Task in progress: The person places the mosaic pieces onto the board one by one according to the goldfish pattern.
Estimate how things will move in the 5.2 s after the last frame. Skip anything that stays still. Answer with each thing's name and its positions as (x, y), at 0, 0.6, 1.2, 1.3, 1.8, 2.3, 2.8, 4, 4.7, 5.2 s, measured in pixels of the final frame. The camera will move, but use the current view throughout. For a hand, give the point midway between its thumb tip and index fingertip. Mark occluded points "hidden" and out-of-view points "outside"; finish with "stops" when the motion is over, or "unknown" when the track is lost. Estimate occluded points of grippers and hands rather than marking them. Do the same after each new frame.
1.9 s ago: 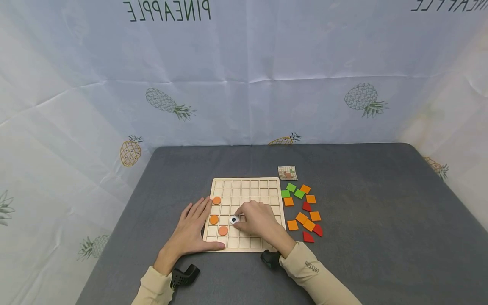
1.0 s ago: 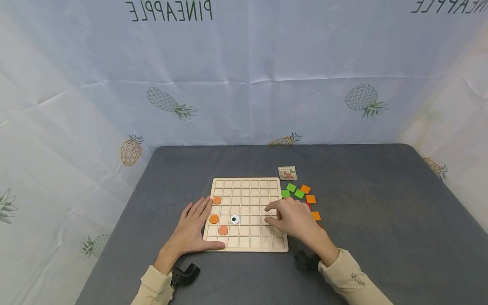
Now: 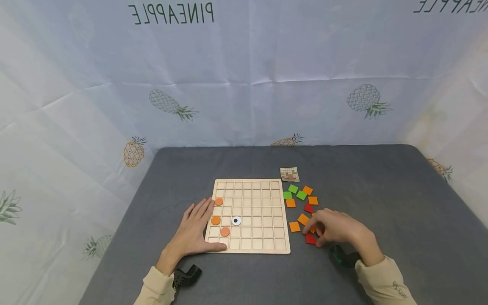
red quarter-circle piece: (310, 240) (305, 240) (304, 240) (304, 240) (304, 234) (297, 222) (286, 212) (264, 218) (243, 222) (243, 228)
right hand: (312, 246) (309, 247) (306, 248) (307, 247) (305, 242) (296, 229) (286, 219) (263, 226) (241, 229) (238, 235)

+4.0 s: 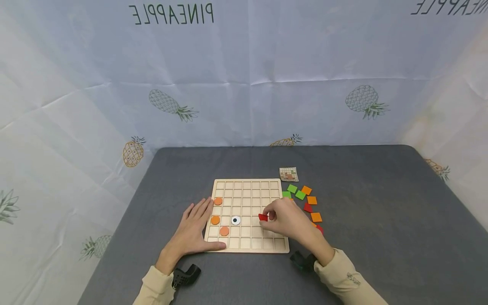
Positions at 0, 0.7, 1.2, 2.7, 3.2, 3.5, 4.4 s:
red quarter-circle piece: (263, 218) (242, 221) (242, 228) (236, 230) stops
right hand: (263, 226) (241, 229) (238, 234) (235, 237) (235, 235) (235, 235) (263, 213)

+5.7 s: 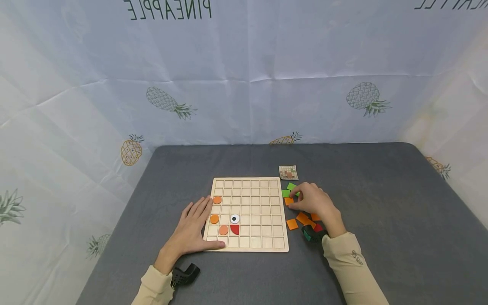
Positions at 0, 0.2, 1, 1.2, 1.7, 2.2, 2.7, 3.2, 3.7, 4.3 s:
orange square piece: (289, 202) (288, 202) (289, 204) (289, 205) (290, 200) (283, 198) (264, 197) (240, 198) (233, 204) (234, 209)
right hand: (290, 206) (290, 207) (288, 209) (289, 209) (289, 205) (281, 202) (264, 201) (239, 203) (232, 208) (233, 213)

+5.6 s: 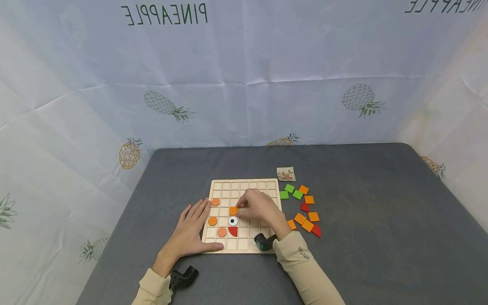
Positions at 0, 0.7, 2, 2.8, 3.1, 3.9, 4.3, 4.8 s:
red quarter-circle piece: hidden hidden (304, 207) (298, 204) (294, 205) (290, 207) stops
right hand: (236, 214) (262, 203) (303, 211) (295, 210) (292, 208) (288, 212) stops

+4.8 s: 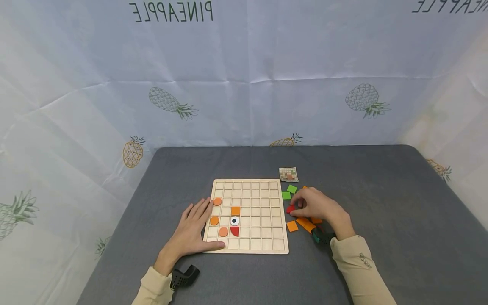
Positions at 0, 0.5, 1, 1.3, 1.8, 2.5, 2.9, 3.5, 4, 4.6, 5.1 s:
red quarter-circle piece: (291, 208) (288, 204) (280, 198) (270, 198) (257, 195) (236, 196) (235, 199) stops
right hand: (291, 213) (288, 209) (280, 204) (270, 203) (256, 200) (234, 201) (232, 203) (234, 205) (241, 200) (269, 202) (287, 217)

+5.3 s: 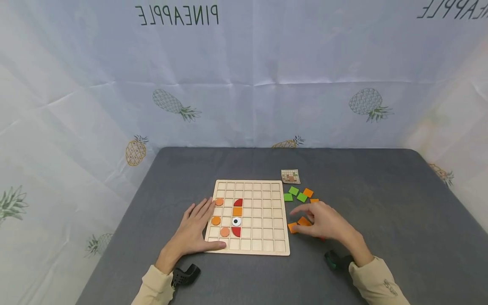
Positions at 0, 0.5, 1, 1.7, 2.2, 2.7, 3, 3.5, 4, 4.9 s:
orange square piece: (294, 228) (294, 228) (293, 228) (292, 224) (287, 223) (275, 213) (266, 208) (249, 206) (245, 210) (247, 211)
right hand: (293, 227) (295, 233) (295, 233) (296, 230) (289, 228) (277, 219) (267, 213) (249, 211) (245, 214) (247, 216)

